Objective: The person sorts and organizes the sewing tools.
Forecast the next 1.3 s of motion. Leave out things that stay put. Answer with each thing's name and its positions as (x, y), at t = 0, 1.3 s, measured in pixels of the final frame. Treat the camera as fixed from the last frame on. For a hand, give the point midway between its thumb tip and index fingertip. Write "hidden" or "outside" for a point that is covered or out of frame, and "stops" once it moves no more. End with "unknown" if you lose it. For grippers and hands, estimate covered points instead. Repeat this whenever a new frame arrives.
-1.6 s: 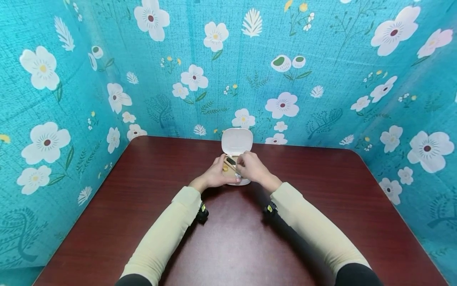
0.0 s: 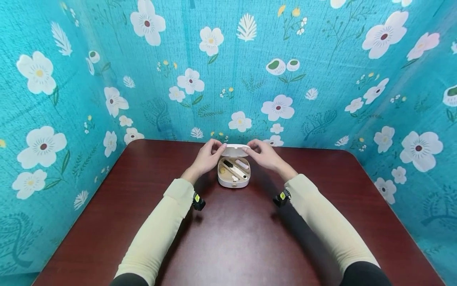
white sewing box with hinged lid: (234, 154) (234, 164)
left hand: (228, 145) (231, 162)
right hand: (249, 148) (245, 164)

